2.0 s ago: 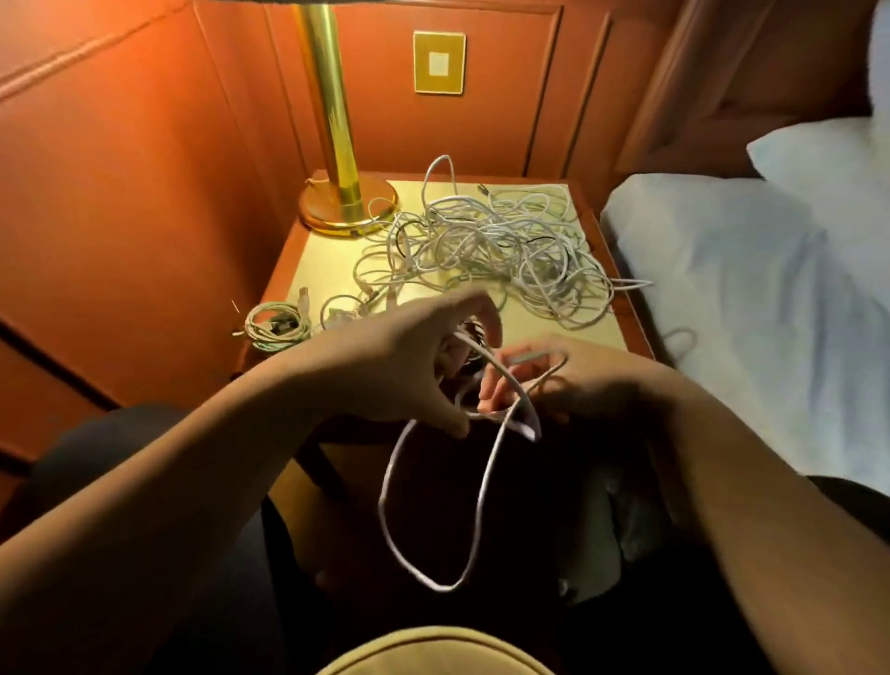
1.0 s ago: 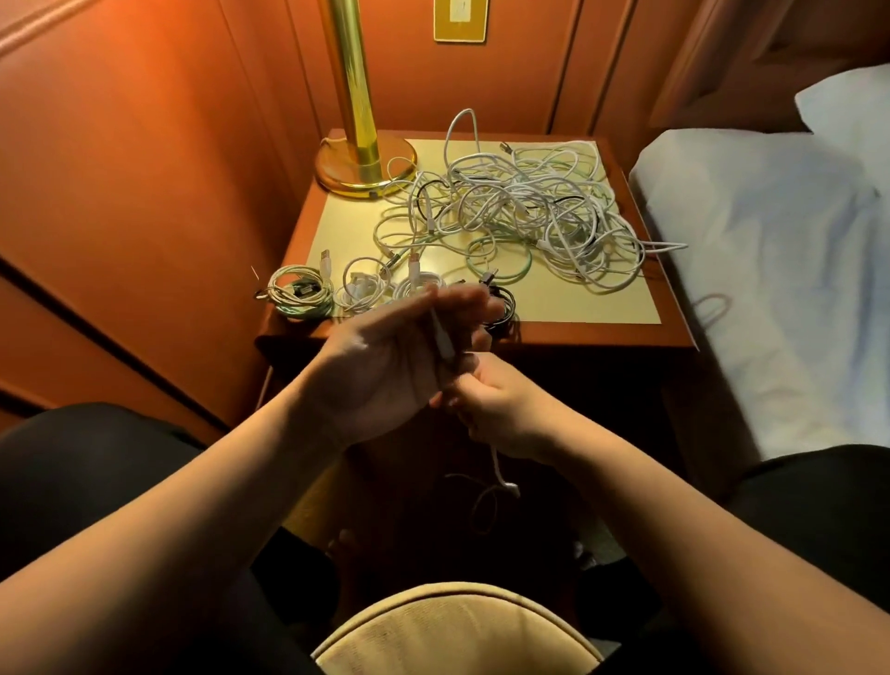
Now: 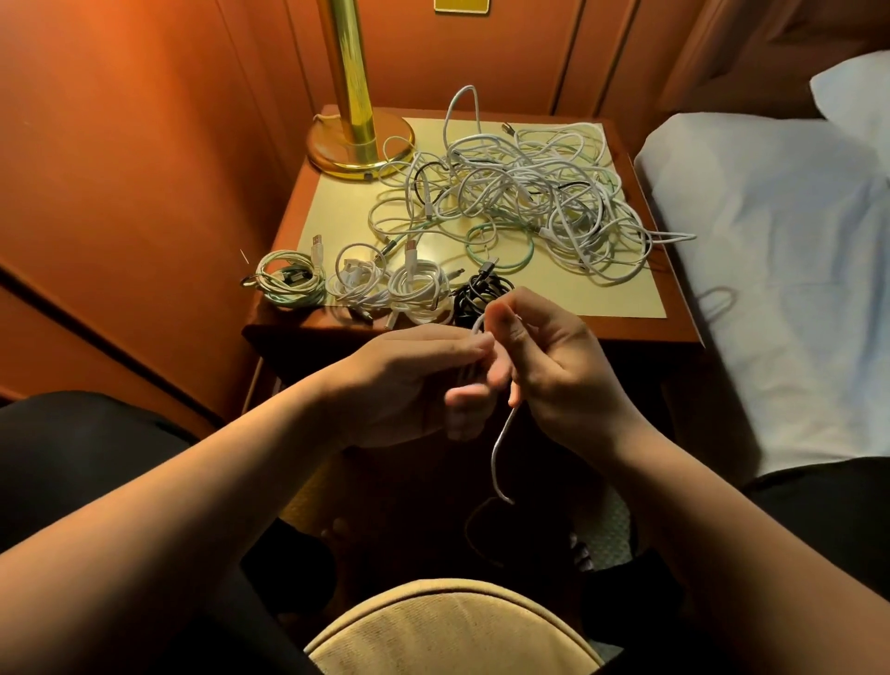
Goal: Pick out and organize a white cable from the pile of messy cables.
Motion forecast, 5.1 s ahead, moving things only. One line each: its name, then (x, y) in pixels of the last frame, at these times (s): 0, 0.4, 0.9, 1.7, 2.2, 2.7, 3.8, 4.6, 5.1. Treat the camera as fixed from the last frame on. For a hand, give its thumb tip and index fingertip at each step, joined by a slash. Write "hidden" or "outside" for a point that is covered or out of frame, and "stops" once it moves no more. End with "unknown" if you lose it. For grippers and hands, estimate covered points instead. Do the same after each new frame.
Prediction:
white charging cable: (484, 365) (435, 331) (463, 360) (429, 335) (468, 352) (452, 344) (447, 377) (449, 369) (443, 378)
left hand: (493, 345)/(513, 388) (444, 299)/(481, 291) (479, 319)/(480, 381) (431, 281)/(471, 299) (476, 303)/(489, 382) (465, 296)/(474, 346) (469, 351)/(445, 410) (467, 332)/(460, 369) (487, 319)/(454, 370)
right hand: (489, 312)/(486, 345) (446, 374)/(472, 420) (484, 343)/(483, 341) (446, 370)/(476, 421) (492, 329)/(485, 338) (462, 336)/(460, 382) (458, 360)/(456, 370) (462, 359)/(463, 367) (487, 340)/(486, 328)

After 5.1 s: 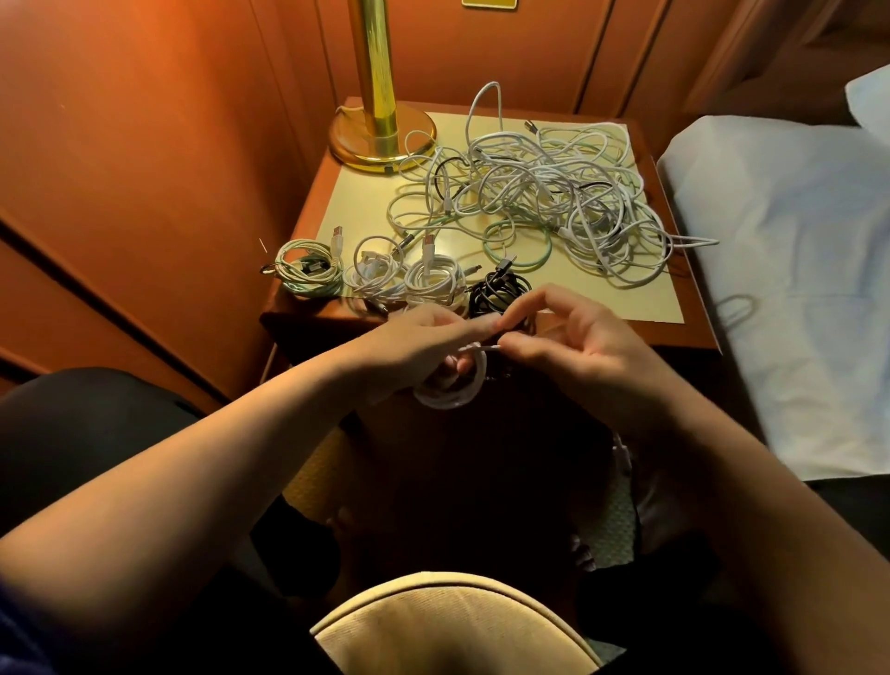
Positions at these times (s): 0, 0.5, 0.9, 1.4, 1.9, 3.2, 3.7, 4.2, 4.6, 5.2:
white charging cable: (456, 373) (471, 355) (469, 355) (461, 337) (461, 334) (456, 310) (459, 323) (470, 329) (466, 336) (445, 299)
left hand: (502, 316)/(467, 366) (482, 284)/(464, 332) (486, 292)/(489, 326) (482, 310)/(475, 333) (459, 276)/(458, 316) (441, 267)/(444, 295) (446, 273)/(451, 303) (460, 282)/(458, 318) (451, 284)/(454, 323) (421, 240)/(432, 274)
right hand: (503, 336)/(501, 325) (488, 342)/(490, 369) (494, 327)/(483, 336) (485, 315)/(477, 342) (491, 319)/(480, 331) (509, 318)/(489, 322) (497, 322)/(475, 332) (458, 360)/(449, 363) (453, 447)/(466, 444) (463, 438)/(477, 428)

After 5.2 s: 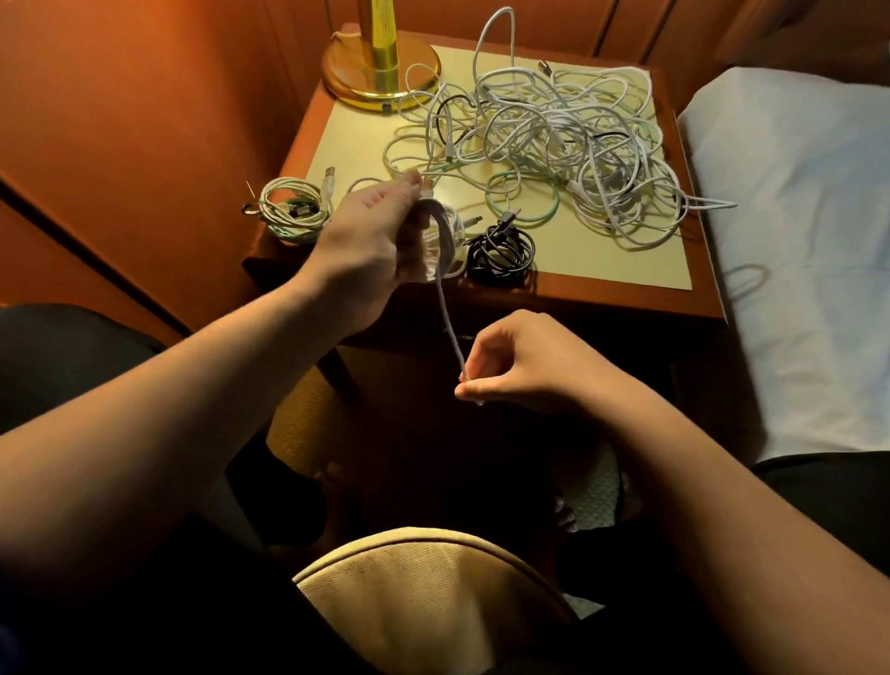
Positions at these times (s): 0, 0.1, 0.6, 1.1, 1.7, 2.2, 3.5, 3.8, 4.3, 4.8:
white charging cable: (442, 248) (448, 268) (481, 305) (471, 315) (487, 293) (509, 279) (490, 329) (494, 331) (482, 341) (485, 347)
left hand: (419, 179)/(430, 217) (433, 197)/(434, 242) (479, 230)/(499, 275) (457, 247)/(466, 267) (461, 262)/(459, 248) (477, 328)/(460, 303) (448, 311)/(479, 313) (452, 318)/(480, 315) (449, 326)/(474, 327) (456, 344)/(469, 338)
right hand: (455, 397)/(470, 387) (459, 402)/(458, 369) (482, 259)/(456, 287) (475, 273)/(464, 310) (518, 253)/(523, 290) (545, 256)/(548, 281) (498, 287)/(498, 313) (502, 288)/(485, 296) (481, 294)/(479, 311) (475, 294)/(475, 325)

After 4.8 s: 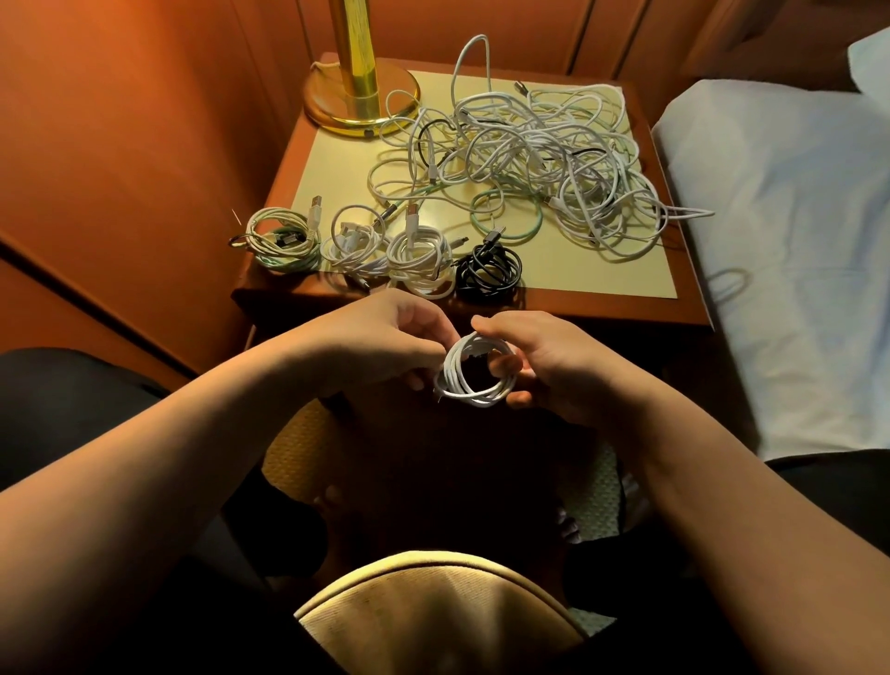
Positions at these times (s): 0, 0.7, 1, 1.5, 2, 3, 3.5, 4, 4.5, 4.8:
white charging cable: (477, 369) (481, 369) (483, 373) (477, 355) (472, 362) (483, 352) (564, 271) (565, 276) (546, 276) (550, 276)
left hand: (448, 367)/(460, 361) (432, 363)/(460, 365) (446, 373)/(464, 368) (449, 336)/(458, 317) (478, 331)/(475, 324) (481, 327)/(476, 317) (510, 280)/(515, 241) (479, 297)/(495, 269) (487, 293)/(497, 267) (510, 291)/(502, 259)
right hand: (464, 317)/(466, 347) (474, 319)/(467, 352) (477, 326)/(479, 363) (481, 300)/(469, 340) (471, 320)/(448, 344) (476, 303)/(476, 342) (585, 248)/(573, 271) (575, 277)/(587, 243) (540, 298)/(545, 282) (552, 278)/(563, 252)

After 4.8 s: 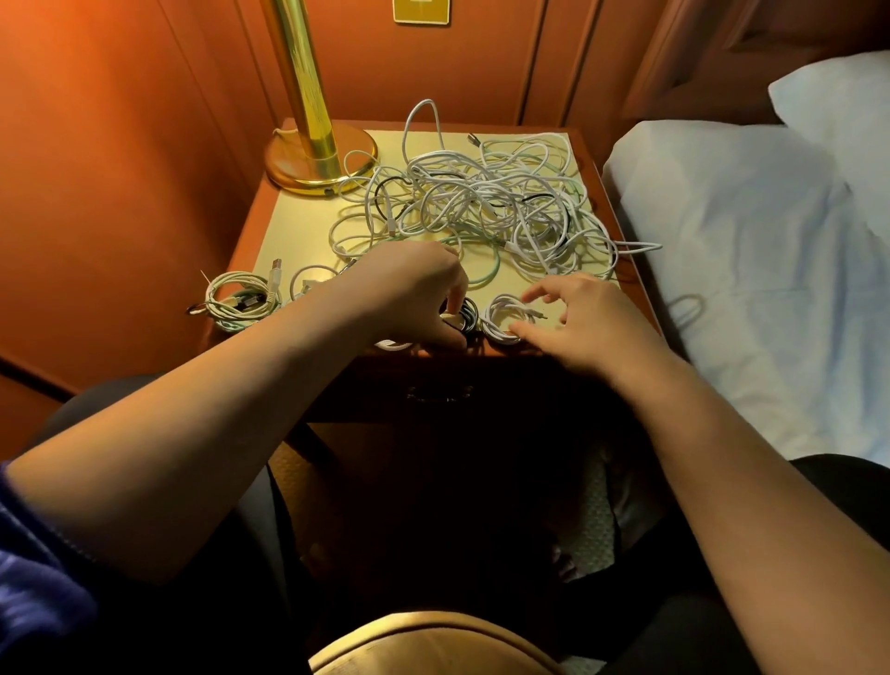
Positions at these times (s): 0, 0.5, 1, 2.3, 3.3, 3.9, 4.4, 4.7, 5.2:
long white cable: hidden hidden (541, 243) (501, 123) (482, 192) (446, 191) (414, 101) (418, 106) (410, 82)
left hand: (468, 339)/(459, 306) (486, 268)/(473, 258) (505, 240)/(495, 231) (463, 102)/(469, 115) (459, 138)/(451, 133) (436, 164)/(438, 185) (383, 86)/(393, 94) (446, 163)/(430, 145) (440, 144)/(439, 154)
right hand: (509, 322)/(519, 295) (511, 252)/(508, 251) (548, 255)/(543, 246) (533, 172)/(537, 180) (477, 218)/(487, 211) (460, 198)/(458, 193) (441, 181)/(440, 190) (439, 177)/(431, 183) (431, 174)/(431, 180)

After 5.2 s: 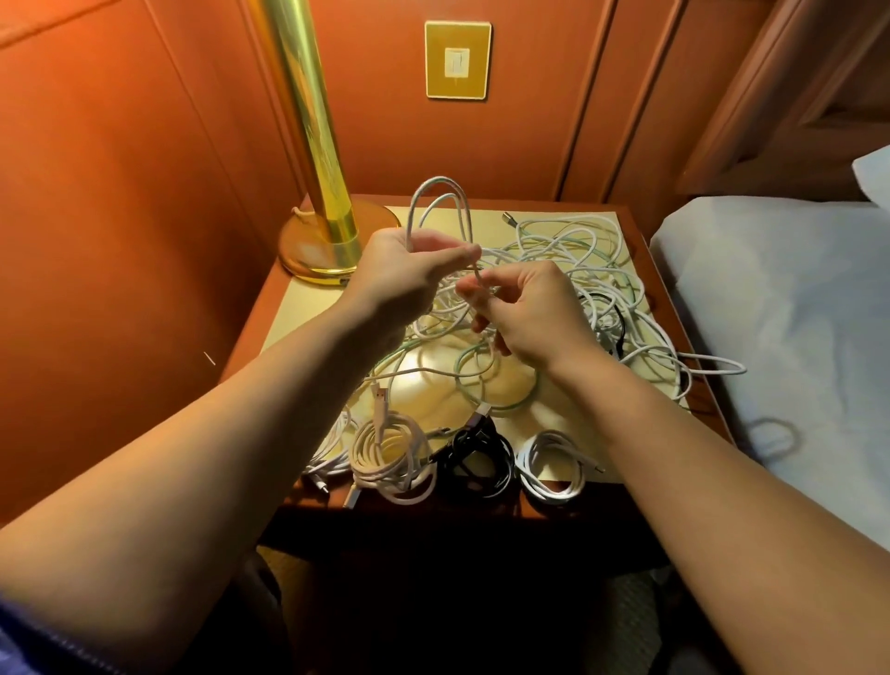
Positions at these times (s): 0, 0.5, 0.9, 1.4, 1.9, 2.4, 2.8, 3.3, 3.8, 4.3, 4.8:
long white cable: (439, 181) (374, 117) (403, 136) (390, 122) (377, 67) (430, 198) (461, 233) (500, 219) (494, 222) (512, 221) (528, 213)
tangled pile of cables: (517, 295) (517, 295) (517, 295) (517, 295) (517, 295) (509, 301) (502, 305) (508, 297) (503, 298) (505, 299) (509, 295)
left hand: (473, 251)/(470, 259) (401, 166)/(419, 167) (478, 256)/(466, 235) (490, 240)/(487, 251) (479, 208)/(481, 211) (492, 310)/(479, 273) (497, 294)/(470, 288) (471, 265)/(450, 264) (494, 271)/(455, 291) (467, 272)/(439, 292) (431, 247)/(409, 255)
right hand: (460, 282)/(460, 285) (468, 271)/(479, 263) (482, 268)/(479, 266) (471, 273)/(476, 266) (461, 279)/(473, 273) (500, 264)/(488, 278) (516, 270)/(505, 269) (544, 239)/(537, 224) (520, 257)/(503, 244) (558, 249)/(560, 228) (618, 225)/(628, 197)

